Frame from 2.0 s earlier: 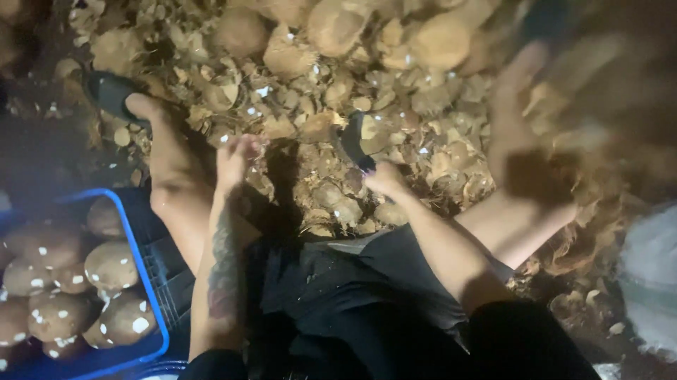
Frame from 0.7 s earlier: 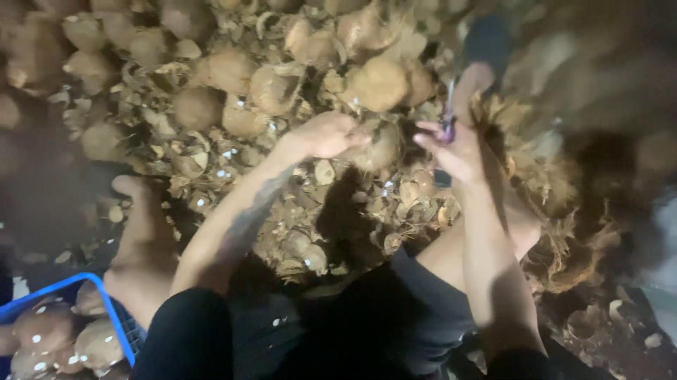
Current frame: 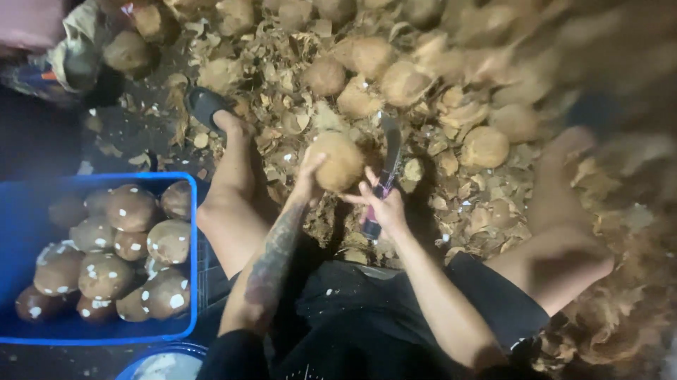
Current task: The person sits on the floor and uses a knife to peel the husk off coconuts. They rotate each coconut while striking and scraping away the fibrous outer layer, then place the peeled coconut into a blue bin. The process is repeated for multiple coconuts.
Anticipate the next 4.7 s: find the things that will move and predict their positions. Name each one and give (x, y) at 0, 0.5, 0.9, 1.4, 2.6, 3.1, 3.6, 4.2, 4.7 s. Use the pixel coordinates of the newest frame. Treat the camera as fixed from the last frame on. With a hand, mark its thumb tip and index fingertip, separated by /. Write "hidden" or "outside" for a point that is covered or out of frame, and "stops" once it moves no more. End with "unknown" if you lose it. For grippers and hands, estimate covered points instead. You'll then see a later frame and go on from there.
curved knife with purple handle: (387, 169) (392, 174) (447, 163) hidden (350, 237) (349, 233) (502, 285) (381, 246) (373, 239)
round brown coconut: (335, 161) (342, 223) (365, 204) (320, 190) (312, 198) (320, 203) (322, 195) (320, 190) (326, 198)
loose piece of fibrous husk: hidden (360, 194) (425, 163) hidden hidden hidden hidden hidden hidden
left hand: (332, 154)/(324, 141) (351, 220)/(355, 193) (357, 194)/(375, 170) (327, 189)/(342, 191) (293, 175)/(312, 173) (302, 176)/(323, 178) (301, 177)/(320, 176) (304, 179)/(321, 169) (312, 179)/(325, 181)
right hand: (363, 185)/(366, 178) (359, 207)/(376, 202) (427, 169)/(427, 181) (628, 249)/(644, 259) (354, 276)/(363, 287) (357, 273)/(361, 281) (361, 289)/(361, 292) (355, 325)/(361, 332) (362, 287)/(366, 293)

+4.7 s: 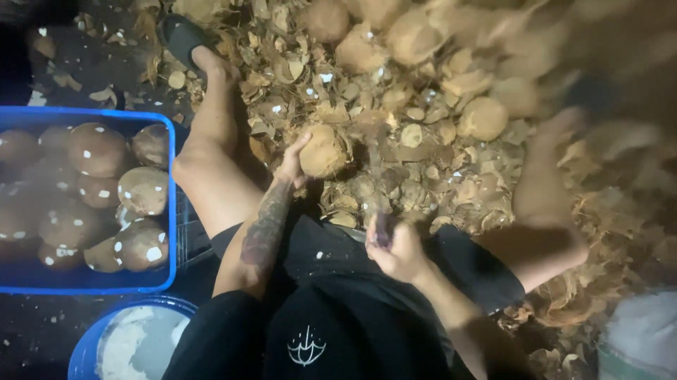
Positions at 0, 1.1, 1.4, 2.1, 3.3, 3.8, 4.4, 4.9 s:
curved knife with purple handle: (378, 195) (362, 187) (439, 277) (355, 198) (370, 192) (360, 194) (358, 190) (367, 196)
round brown coconut: (323, 152) (301, 149) (308, 150) (312, 152) (304, 158) (307, 156) (311, 152) (307, 146)
left hand: (310, 130)/(322, 133) (273, 120)/(303, 121) (280, 129)/(305, 130) (287, 131)/(309, 125) (280, 124)/(303, 122) (283, 132)/(309, 132) (286, 131)/(310, 128) (282, 120)/(308, 119)
right hand: (364, 242)/(367, 249) (368, 230)/(371, 235) (366, 227)/(368, 226) (356, 229)/(359, 236) (372, 228)/(376, 237) (363, 231)/(367, 240) (361, 232)/(366, 240) (365, 225)/(366, 232)

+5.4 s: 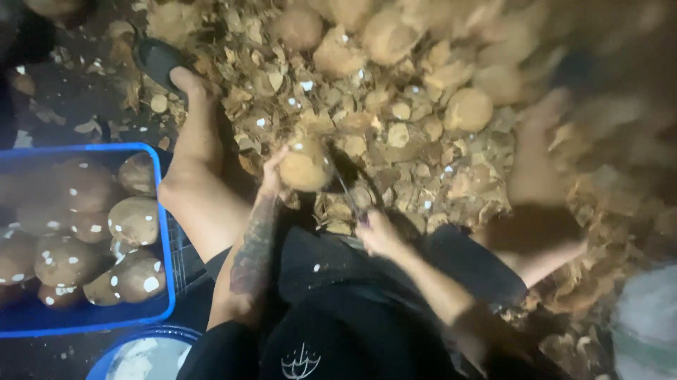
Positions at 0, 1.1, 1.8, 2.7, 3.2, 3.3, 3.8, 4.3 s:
curved knife with purple handle: (347, 192) (345, 198) (392, 218) (373, 174) (354, 193) (373, 197) (339, 190) (381, 176)
round brown coconut: (305, 165) (304, 167) (300, 150) (299, 151) (305, 163) (305, 168) (302, 154) (294, 154)
left hand: (283, 130)/(300, 140) (282, 138)/(305, 137) (274, 142)/(294, 131) (271, 141)/(293, 132) (280, 144)/(303, 134) (281, 144)/(303, 136) (277, 144)/(297, 134) (281, 137)/(287, 128)
right hand: (356, 229)/(361, 234) (357, 235)/(358, 238) (345, 226)/(349, 231) (367, 214)/(373, 234) (360, 235)/(364, 244) (363, 225)/(367, 233) (344, 234)/(353, 242) (353, 269)/(361, 269)

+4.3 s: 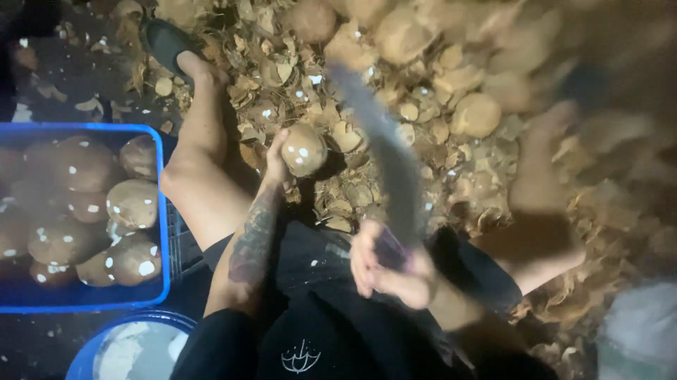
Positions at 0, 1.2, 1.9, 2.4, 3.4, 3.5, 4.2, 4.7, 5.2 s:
curved knife with purple handle: (397, 174) (505, 300) (350, 192) (347, 206) (415, 168) (491, 174) (504, 264) (431, 149) (340, 186)
round brown coconut: (304, 150) (306, 163) (301, 150) (302, 165) (309, 144) (307, 151) (313, 147) (308, 153) (314, 150)
left hand: (292, 132)/(298, 124) (286, 134)/(310, 143) (275, 135)/(297, 124) (283, 146)/(303, 128) (269, 138)/(306, 124) (275, 133)/(306, 126) (299, 133)/(297, 130) (295, 133)/(304, 127) (300, 137)/(303, 124)
right hand: (363, 266)/(371, 266) (370, 231)/(374, 240) (347, 255)/(352, 261) (359, 243)/(362, 250) (366, 237)/(372, 230) (387, 249)/(392, 245) (375, 230)/(385, 236) (371, 212)/(376, 219) (341, 228)/(344, 233)

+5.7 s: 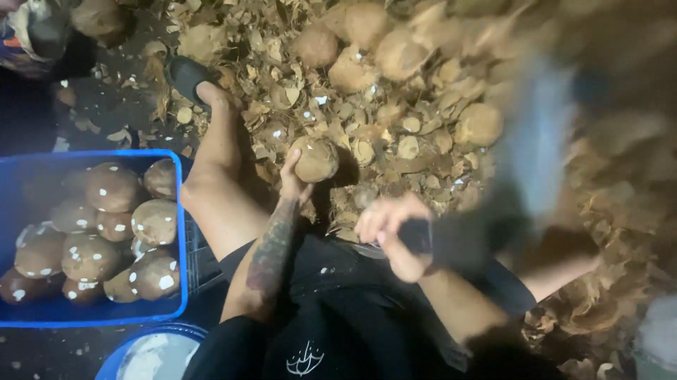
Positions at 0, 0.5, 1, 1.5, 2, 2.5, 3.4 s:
curved knife with purple handle: (508, 206) (390, 168) (369, 185) (430, 199) (390, 194) (371, 192) (499, 283)
round brown coconut: (314, 159) (314, 164) (317, 165) (326, 171) (319, 168) (328, 171) (326, 168)
left hand: (297, 146)/(303, 139) (295, 143)/(314, 142) (295, 146)/(317, 143) (299, 144)/(325, 142) (307, 143)/(328, 142) (320, 162)/(333, 148) (305, 153)/(320, 149)
right hand: (376, 229)/(385, 232) (365, 228)/(370, 236) (362, 225)/(363, 244) (374, 240)/(382, 253) (382, 233)/(387, 241) (377, 245)/(384, 248) (391, 260)/(392, 267)

